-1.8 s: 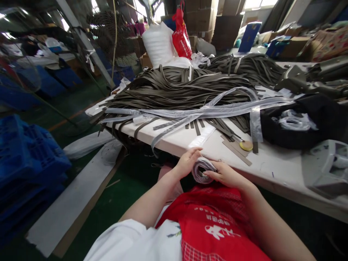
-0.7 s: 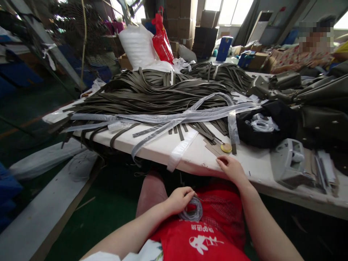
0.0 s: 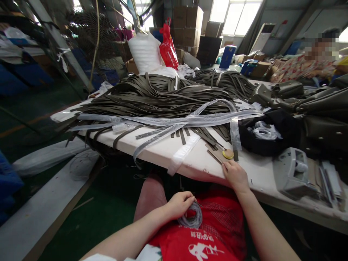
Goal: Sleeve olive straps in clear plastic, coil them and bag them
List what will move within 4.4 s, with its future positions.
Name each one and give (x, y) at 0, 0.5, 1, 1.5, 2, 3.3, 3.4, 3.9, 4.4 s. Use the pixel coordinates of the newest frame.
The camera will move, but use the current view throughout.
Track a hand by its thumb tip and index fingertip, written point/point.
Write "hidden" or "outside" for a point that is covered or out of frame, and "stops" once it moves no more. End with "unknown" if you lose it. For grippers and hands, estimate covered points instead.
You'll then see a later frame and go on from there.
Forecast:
plastic-sleeved olive strap: (191, 215) (191, 215) (190, 217) (190, 215) (190, 217) (191, 217) (190, 217) (191, 217) (190, 201)
brown and white paper strip: (219, 156) (219, 155) (221, 153) (202, 212) (201, 205) (195, 205) (194, 205) (196, 206) (195, 193)
left hand: (194, 198)/(196, 204) (194, 199)/(196, 205) (195, 199)/(195, 205) (193, 198)/(196, 203) (193, 199)/(197, 204) (195, 202)/(193, 207) (195, 201)/(193, 206) (199, 209)/(193, 203) (196, 190)/(196, 192)
right hand: (223, 164)/(223, 166) (227, 163)/(224, 164) (229, 164)/(227, 162) (199, 215)/(209, 222) (199, 208)/(202, 211) (197, 200)/(200, 204) (197, 202)/(199, 204) (195, 205)/(197, 206) (199, 204)/(192, 188)

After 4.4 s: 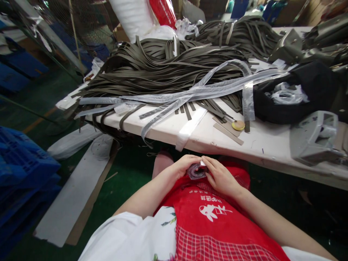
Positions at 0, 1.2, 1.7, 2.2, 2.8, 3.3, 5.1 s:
plastic-sleeved olive strap: (198, 171) (208, 172) (208, 169) (204, 163) (198, 158) (200, 158) hidden
brown and white paper strip: (202, 164) (209, 166) (210, 164) (207, 160) (201, 156) (201, 157) hidden
piece of clear tape: hidden (335, 151) (313, 161) (266, 160) (209, 158) (204, 159) hidden
left hand: (204, 161)/(204, 163) (213, 165)/(211, 163) (212, 163)/(211, 159) (208, 161)/(206, 156) (201, 158)/(200, 152) (201, 156)/(200, 153) (202, 159)/(202, 160)
right hand: (207, 173)/(199, 160) (337, 154)/(335, 157) (320, 157)/(319, 163) unknown

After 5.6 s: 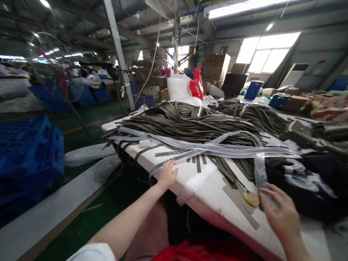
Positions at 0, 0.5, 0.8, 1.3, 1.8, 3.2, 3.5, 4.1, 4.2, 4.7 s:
plastic-sleeved olive strap: (182, 147) (189, 148) (192, 148) (207, 242) outside (188, 243) (195, 237) (198, 233) (197, 235) (196, 219)
left hand: (177, 170)/(179, 166) (196, 151)/(195, 146) (196, 148)/(196, 147) outside/(201, 247) outside (182, 242)/(172, 252) (173, 234)/(169, 241) (171, 224)/(167, 235) (178, 216)/(180, 224) (184, 211)/(182, 230)
right hand: (265, 195)/(262, 190) (231, 250)/(227, 250) (242, 260)/outside (252, 199)/(244, 197) (235, 256)/outside (199, 250)/(205, 258) (209, 237)/(218, 254) (213, 233)/(222, 252) (211, 234)/(221, 252) (212, 233)/(203, 226)

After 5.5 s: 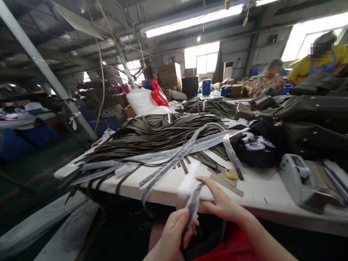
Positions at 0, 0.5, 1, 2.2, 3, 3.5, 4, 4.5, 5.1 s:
plastic-sleeved olive strap: (193, 205) (188, 208) (189, 214) (180, 201) (184, 213) (179, 191) (192, 223) (198, 220) (209, 244)
left hand: (188, 208)/(198, 225) (184, 210)/(185, 201) (181, 199)/(195, 211) (170, 188)/(184, 195) (174, 191)/(185, 214) (188, 199)/(186, 199) (191, 207)/(193, 235) (186, 196)/(195, 203) (204, 221)/(208, 223)
right hand: (203, 200)/(196, 183) (202, 222)/(200, 239) (189, 225)/(186, 225) (189, 231)/(188, 237) (196, 216)/(189, 208) (197, 215)/(193, 221) (204, 212)/(212, 221) (200, 220)/(195, 216) (208, 241)/(207, 242)

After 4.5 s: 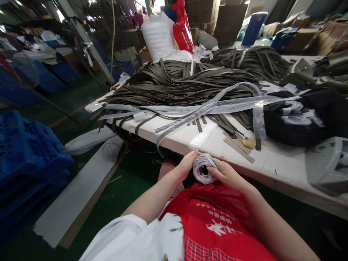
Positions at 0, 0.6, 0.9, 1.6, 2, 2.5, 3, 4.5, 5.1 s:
plastic-sleeved olive strap: (204, 168) (208, 185) (207, 197) (208, 196) (208, 196) (207, 196) (207, 195) (208, 197) (210, 198)
brown and white paper strip: hidden hidden hidden (238, 143) (238, 143) (246, 135) (218, 193) (210, 184) (211, 185)
left hand: (197, 149)/(205, 157) (208, 171)/(211, 173) (211, 183)/(212, 189) (213, 182)/(212, 187) (213, 182)/(212, 187) (211, 178)/(211, 186) (212, 179)/(214, 187) (211, 182)/(209, 186) (215, 188)/(208, 184)
right hand: (207, 169)/(202, 165) (208, 183)/(206, 183) (211, 190)/(212, 187) (240, 151)/(239, 153) (241, 150)/(239, 152) (250, 146)/(248, 144) (216, 196)/(224, 204) (212, 179)/(214, 187) (211, 185)/(214, 188)

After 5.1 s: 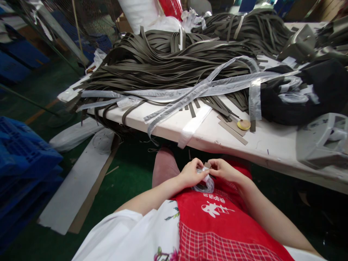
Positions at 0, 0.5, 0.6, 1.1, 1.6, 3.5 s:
plastic-sleeved olive strap: (204, 183) (206, 174) (210, 170) (214, 166) (217, 165) (211, 158)
brown and white paper strip: (205, 170) (210, 167) (212, 164) (215, 164) (215, 157) (211, 157)
piece of clear tape: hidden hidden hidden (343, 150) (329, 172) hidden
left hand: (209, 173)/(202, 169) (213, 165)/(210, 164) (216, 164)/(212, 162) (219, 164)/(214, 162) (215, 155)/(216, 154) (205, 149)/(210, 152)
right hand: (205, 171)/(208, 173) (218, 171)/(209, 163) (234, 165)/(226, 156) outside/(339, 151) (337, 166)/(335, 170) unknown

